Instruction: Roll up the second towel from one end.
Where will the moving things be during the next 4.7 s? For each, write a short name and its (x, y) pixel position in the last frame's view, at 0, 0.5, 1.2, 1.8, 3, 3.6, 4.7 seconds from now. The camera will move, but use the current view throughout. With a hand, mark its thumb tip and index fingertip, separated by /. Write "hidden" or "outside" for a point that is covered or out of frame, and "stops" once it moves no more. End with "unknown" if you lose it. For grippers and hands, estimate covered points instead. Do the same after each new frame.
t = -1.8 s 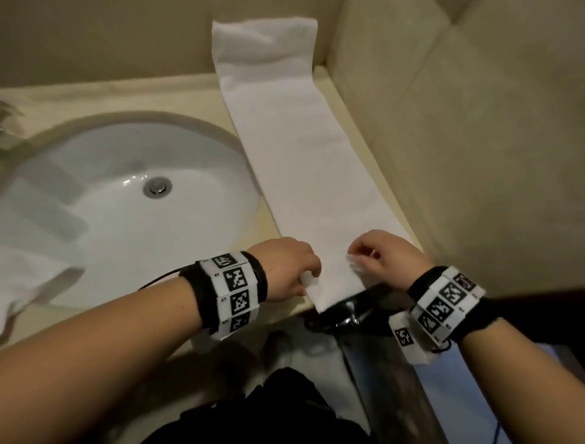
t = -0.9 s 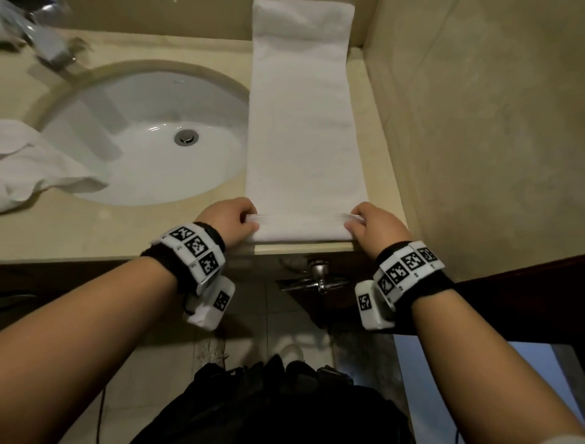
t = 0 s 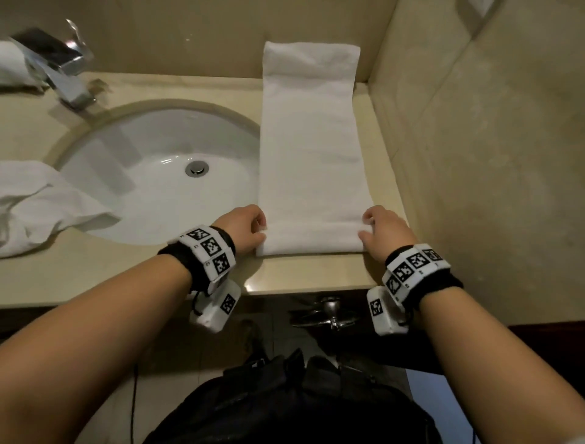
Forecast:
white hand towel with red logo: (312, 154) (310, 149) (309, 136) (309, 139) (315, 153) (313, 154) (308, 180)
left hand: (263, 234)/(264, 225) (278, 236)/(284, 227) (294, 221)/(292, 202) (295, 212)/(299, 186) (296, 222)/(302, 190) (303, 207)/(299, 192) (301, 219)/(298, 198)
right hand: (362, 232)/(364, 220) (347, 232)/(341, 223) (338, 204)/(336, 201) (328, 199)/(326, 197) (321, 216)/(327, 191) (321, 215)/(322, 188) (317, 218)/(324, 203)

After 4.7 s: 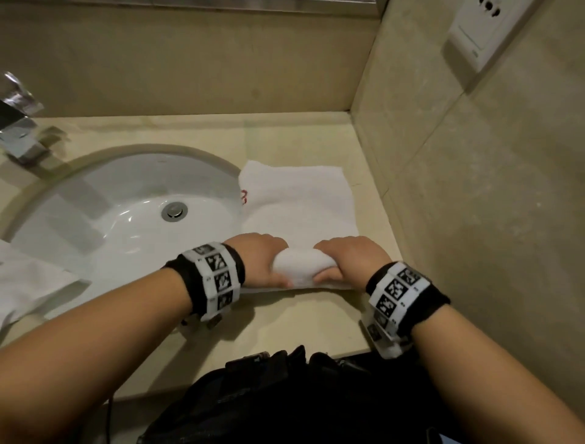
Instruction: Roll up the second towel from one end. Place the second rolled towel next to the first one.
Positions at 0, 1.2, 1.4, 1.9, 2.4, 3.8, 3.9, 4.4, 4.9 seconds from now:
white hand towel with red logo: (298, 233) (307, 257) (300, 257) (297, 277) (297, 263) outside outside outside outside
left hand: (294, 283)/(288, 253) (281, 294)/(287, 239) (291, 282)/(288, 245) (292, 294)/(294, 259) (291, 271)/(285, 236) outside outside outside outside
right hand: (310, 277)/(316, 255) (310, 276)/(315, 255) (315, 294)/(317, 243) (311, 296)/(310, 255) (316, 282)/(313, 241) outside outside outside outside

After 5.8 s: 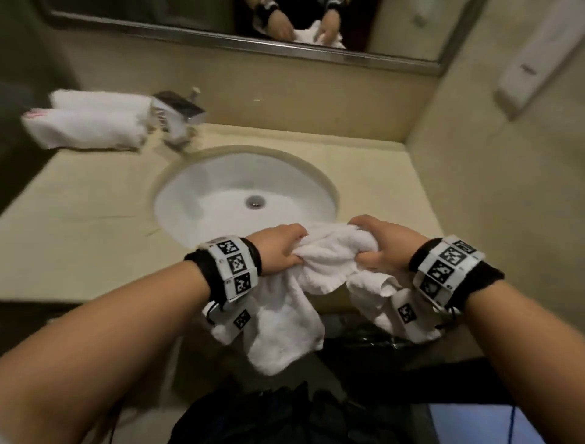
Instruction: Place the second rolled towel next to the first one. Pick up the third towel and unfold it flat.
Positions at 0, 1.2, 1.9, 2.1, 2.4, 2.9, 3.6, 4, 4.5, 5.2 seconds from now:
white hand towel with red logo: (320, 275) (402, 219) (392, 235) (406, 223) (387, 247) (374, 253) (360, 227) (344, 227) (355, 189) (323, 250)
left hand: (304, 257)/(304, 236) (403, 245)/(396, 182) (401, 167)/(400, 141) (359, 175)/(351, 174) (312, 141)/(300, 150) (467, 134)/(461, 136) (428, 95)/(441, 96) (370, 89)/(381, 86) (290, 61)/(299, 59) (272, 137)/(272, 147)
right hand: (355, 259)/(348, 223) (440, 125)/(426, 150) (507, 147)/(486, 150) (574, 75)/(566, 87) outside/(563, 162) (438, 225)/(444, 207) (405, 202)/(415, 195) (427, 233)/(426, 246) (493, 9)/(488, 18) (395, 181)/(400, 182)

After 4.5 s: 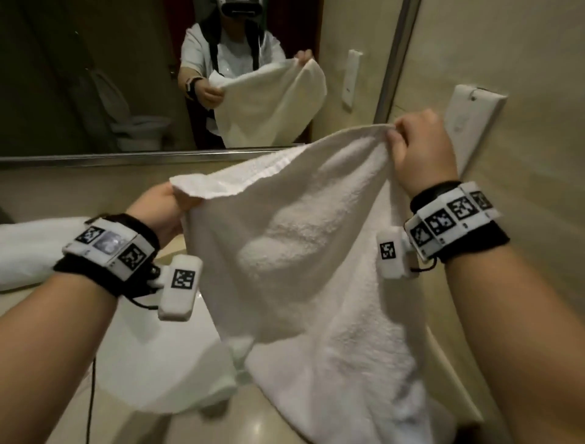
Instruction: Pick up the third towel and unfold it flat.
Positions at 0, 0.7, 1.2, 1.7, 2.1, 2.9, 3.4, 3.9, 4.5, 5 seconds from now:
white hand towel with red logo: (315, 279) (295, 307) (312, 314) (316, 306) (326, 284) (324, 268) (336, 289) (319, 328) (314, 349) (316, 352)
left hand: (210, 188)/(220, 185) (225, 232)/(227, 241) (253, 250)/(251, 247) (311, 399)/(322, 377) (305, 268)/(311, 258) (318, 259)/(319, 254) (307, 256)/(312, 250) (253, 366)/(244, 378) outside outside
right hand: (392, 124)/(391, 128) (359, 254)/(364, 255) (364, 257)/(370, 263) (395, 441)/(383, 408) (412, 289)/(409, 279) (362, 253)/(361, 262) (338, 263)/(347, 252) (397, 363)/(418, 389) (404, 402)/(422, 387) (448, 421)/(449, 425)

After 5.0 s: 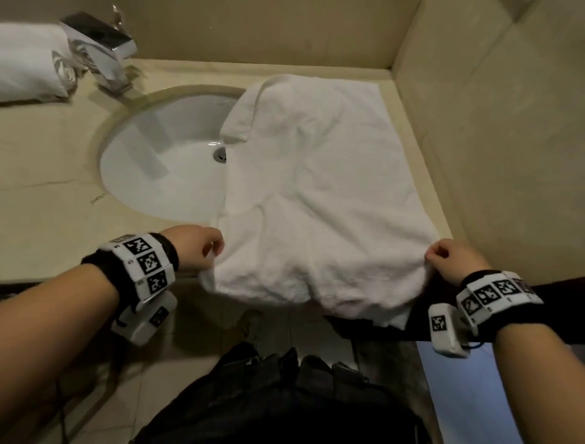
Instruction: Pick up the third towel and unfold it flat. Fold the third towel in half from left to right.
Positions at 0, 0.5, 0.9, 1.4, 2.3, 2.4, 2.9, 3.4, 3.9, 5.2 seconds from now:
white hand towel with red logo: (320, 197) (311, 195) (311, 185) (312, 155) (304, 148) (305, 150) (314, 163) (326, 184) (332, 195) (318, 179)
left hand: (211, 261)/(217, 253) (226, 161)/(215, 151) (250, 141)/(246, 139) (255, 93)/(247, 81) (221, 74)/(222, 78) (225, 72)/(223, 82) (244, 124)/(243, 125) (221, 257)/(211, 245) (213, 258)/(206, 264) (235, 259)/(255, 256)
right hand: (429, 256)/(428, 260) (359, 144)/(361, 138) (342, 123)/(344, 125) (361, 102)/(362, 104) (394, 108)/(388, 109) (395, 110)/(390, 110) (399, 147)/(400, 146) (427, 252)/(453, 248) (433, 253)/(430, 254) (333, 253)/(337, 264)

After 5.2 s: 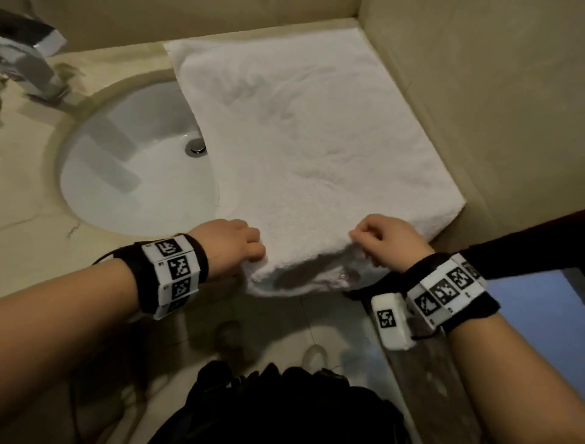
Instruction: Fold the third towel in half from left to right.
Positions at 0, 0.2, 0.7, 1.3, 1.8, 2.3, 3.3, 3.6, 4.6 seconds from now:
white hand towel with red logo: (315, 156) (293, 153) (288, 136) (291, 142) (332, 148) (347, 133) (339, 97) (345, 121) (335, 119)
left hand: (247, 261)/(267, 252) (264, 245)/(274, 240) (265, 231)/(287, 220) (262, 199)/(268, 199) (319, 146)/(324, 150) (355, 137)/(358, 135) outside (283, 49)/(272, 50) (271, 34)/(268, 35)
right hand: (349, 230)/(357, 241) (278, 272)/(283, 278) (303, 270)/(305, 261) (381, 313)/(367, 316) (463, 297)/(454, 295) (427, 194)/(430, 193) (371, 49)/(369, 65) (374, 68)/(383, 74) (357, 36)/(366, 41)

